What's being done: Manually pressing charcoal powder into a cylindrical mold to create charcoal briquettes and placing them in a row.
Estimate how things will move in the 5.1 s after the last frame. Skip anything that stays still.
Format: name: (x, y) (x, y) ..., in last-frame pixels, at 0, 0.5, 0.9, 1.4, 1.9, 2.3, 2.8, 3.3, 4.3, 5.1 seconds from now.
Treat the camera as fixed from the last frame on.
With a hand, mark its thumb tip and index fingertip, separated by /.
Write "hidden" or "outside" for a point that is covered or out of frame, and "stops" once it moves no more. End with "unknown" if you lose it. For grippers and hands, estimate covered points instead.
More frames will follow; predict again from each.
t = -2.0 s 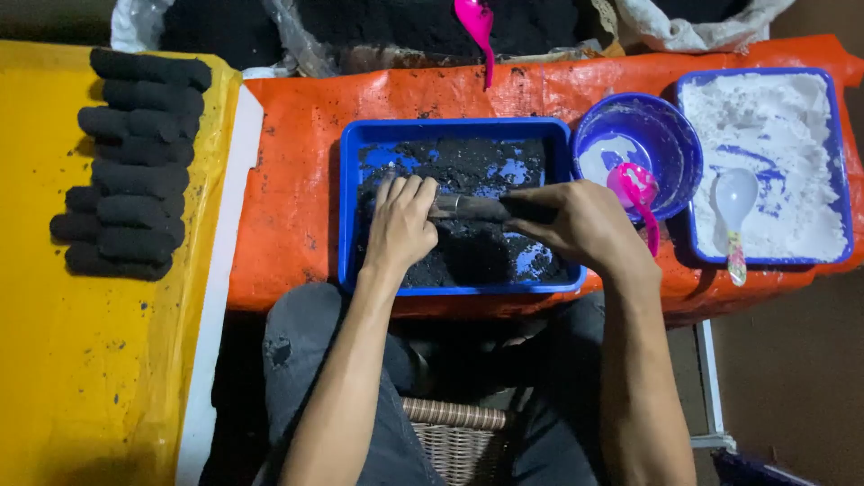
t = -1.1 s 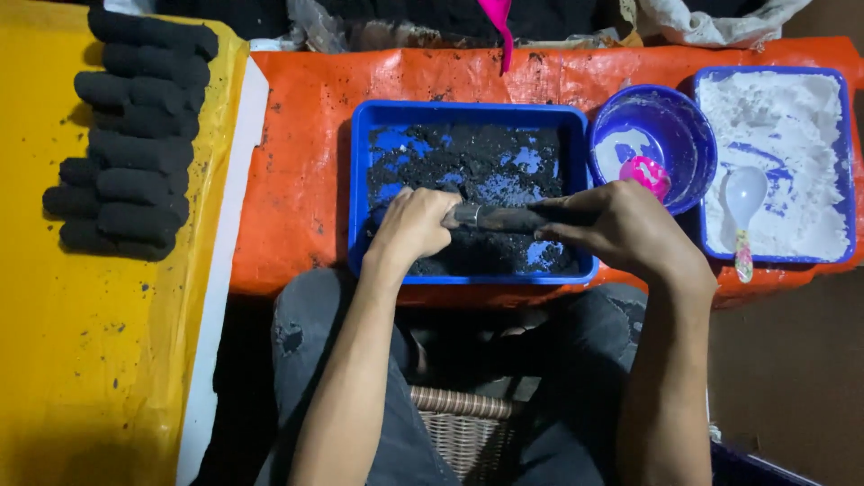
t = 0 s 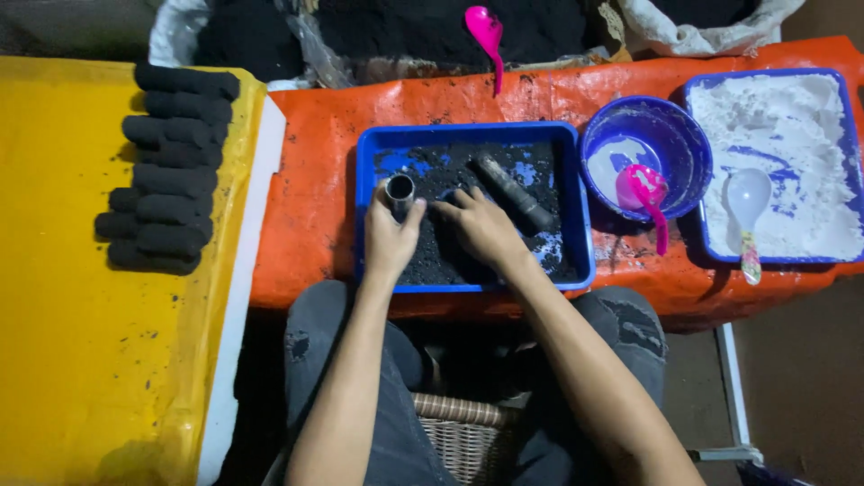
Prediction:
hollow metal tube mold: (400, 193) (426, 198) (434, 196) (418, 197) (452, 210) (438, 201) (414, 191) (440, 199) (475, 207) (450, 204)
left hand: (424, 202)/(405, 183) (451, 205)/(435, 186) (457, 207)/(441, 187) (441, 203)/(423, 182) (478, 219)/(467, 203) (457, 213)/(448, 192) (439, 198)/(420, 172) (468, 210)/(445, 176) (481, 231)/(483, 200) (466, 220)/(451, 201)
right hand: (450, 222)/(436, 207) (494, 204)/(490, 193) (492, 249)/(506, 216) (462, 260)/(454, 236) (522, 172)/(509, 188) (486, 245)/(496, 222) (440, 268)/(432, 251) (495, 197)/(496, 210) (475, 180)/(469, 167) (455, 270)/(468, 244)

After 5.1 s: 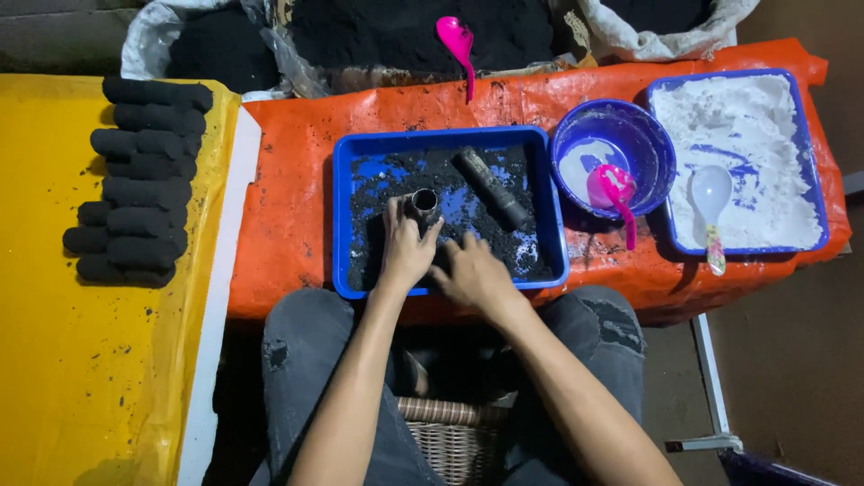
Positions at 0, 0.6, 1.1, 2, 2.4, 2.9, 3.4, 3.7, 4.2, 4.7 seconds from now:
hollow metal tube mold: (424, 207) (429, 208) (445, 210) (430, 203) (437, 208) (432, 205) (436, 204) (441, 209) (435, 211) (433, 209)
left hand: (440, 222)/(425, 204) (448, 226)/(433, 200) (451, 236)/(440, 197) (437, 227)/(428, 208) (444, 234)/(435, 216) (446, 233)/(433, 215) (449, 228)/(437, 207) (447, 230)/(442, 207) (441, 231)/(434, 210) (447, 230)/(433, 214)
right hand: (432, 271)/(444, 246) (479, 182)/(479, 193) (453, 156)/(446, 162) (426, 273)/(426, 256) (400, 286)/(390, 264) (412, 274)/(418, 280) (502, 156)/(492, 161) (453, 146)/(445, 149) (442, 184)/(440, 172) (467, 274)/(465, 243)

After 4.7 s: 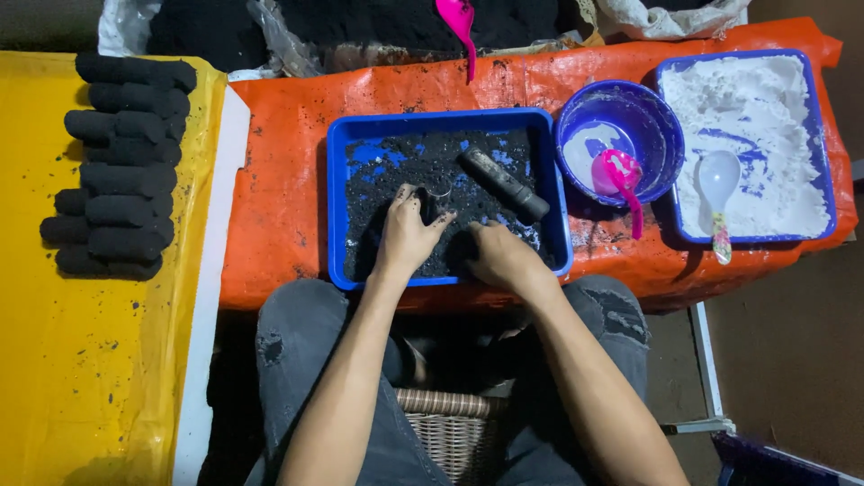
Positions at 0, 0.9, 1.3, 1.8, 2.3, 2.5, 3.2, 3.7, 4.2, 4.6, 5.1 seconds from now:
left hand: (449, 219)/(434, 202) (436, 219)/(434, 204) (444, 218)/(437, 204) (442, 220)/(434, 205) (434, 222)/(429, 208) (443, 220)/(431, 203) (438, 221)/(431, 210) (430, 217)/(432, 202) (423, 217)/(432, 212) (442, 215)/(434, 201) (440, 225)/(429, 208)
right hand: (469, 265)/(467, 232) (451, 228)/(443, 210) (467, 222)/(450, 206) (448, 230)/(437, 202) (444, 221)/(433, 207) (463, 208)/(439, 184) (442, 222)/(437, 209) (444, 219)/(428, 193) (438, 218)/(436, 208) (451, 208)/(432, 176) (444, 228)/(436, 199)

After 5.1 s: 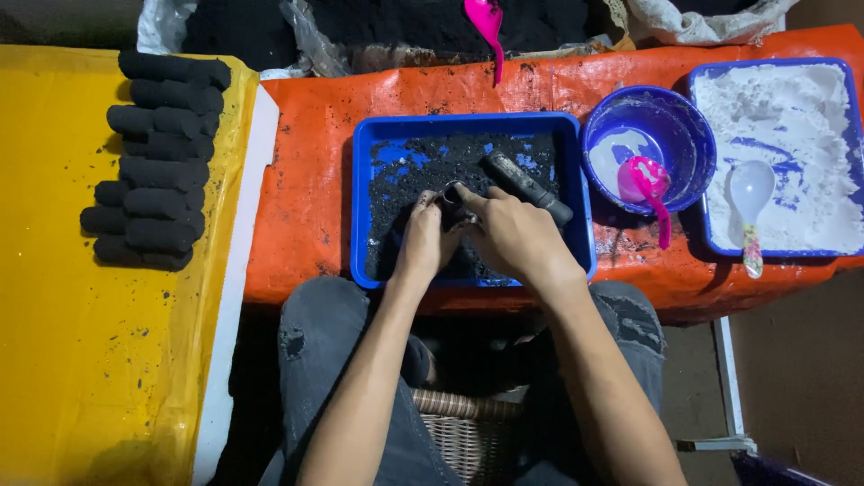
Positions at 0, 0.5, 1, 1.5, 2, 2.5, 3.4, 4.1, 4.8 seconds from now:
right hand: (470, 230)/(463, 201) (464, 232)/(465, 215) (460, 214)/(448, 196) (464, 222)/(463, 211) (462, 227)/(467, 214) (478, 224)/(471, 194) (460, 233)/(471, 217) (477, 231)/(486, 225) (459, 231)/(473, 227)

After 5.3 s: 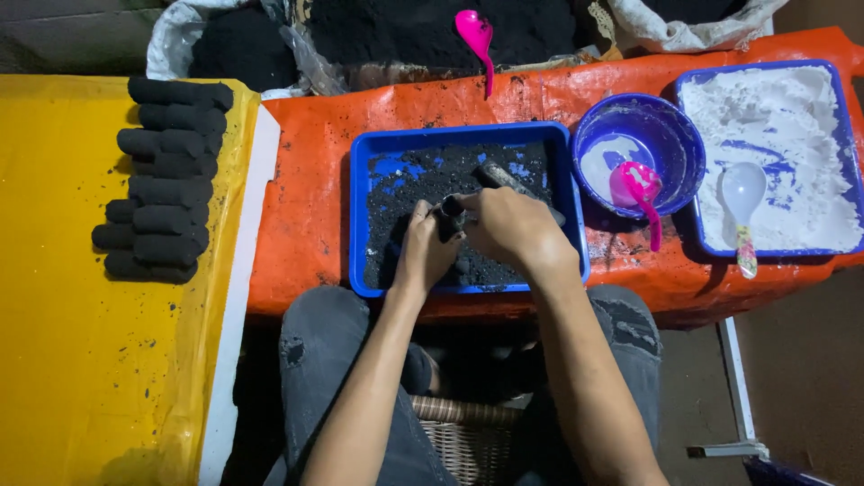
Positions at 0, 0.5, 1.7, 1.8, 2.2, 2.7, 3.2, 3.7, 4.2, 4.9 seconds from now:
right hand: (467, 229)/(471, 223) (463, 234)/(473, 236) (458, 241)/(445, 214) (466, 240)/(453, 218) (473, 231)/(461, 209) (460, 240)/(465, 224) (471, 237)/(477, 227) (452, 243)/(463, 231) (464, 228)/(467, 213) (453, 238)/(462, 227)

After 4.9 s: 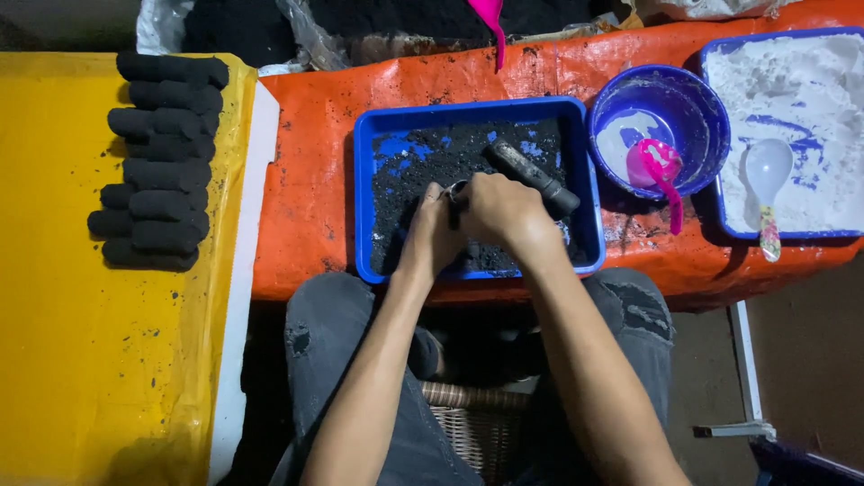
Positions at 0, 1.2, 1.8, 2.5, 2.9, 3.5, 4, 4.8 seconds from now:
right hand: (464, 222)/(473, 211) (461, 226)/(470, 213) (466, 222)/(475, 210) (463, 226)/(468, 217) (462, 232)/(478, 217) (455, 228)/(463, 216) (464, 225)/(477, 218) (475, 221)/(486, 223)

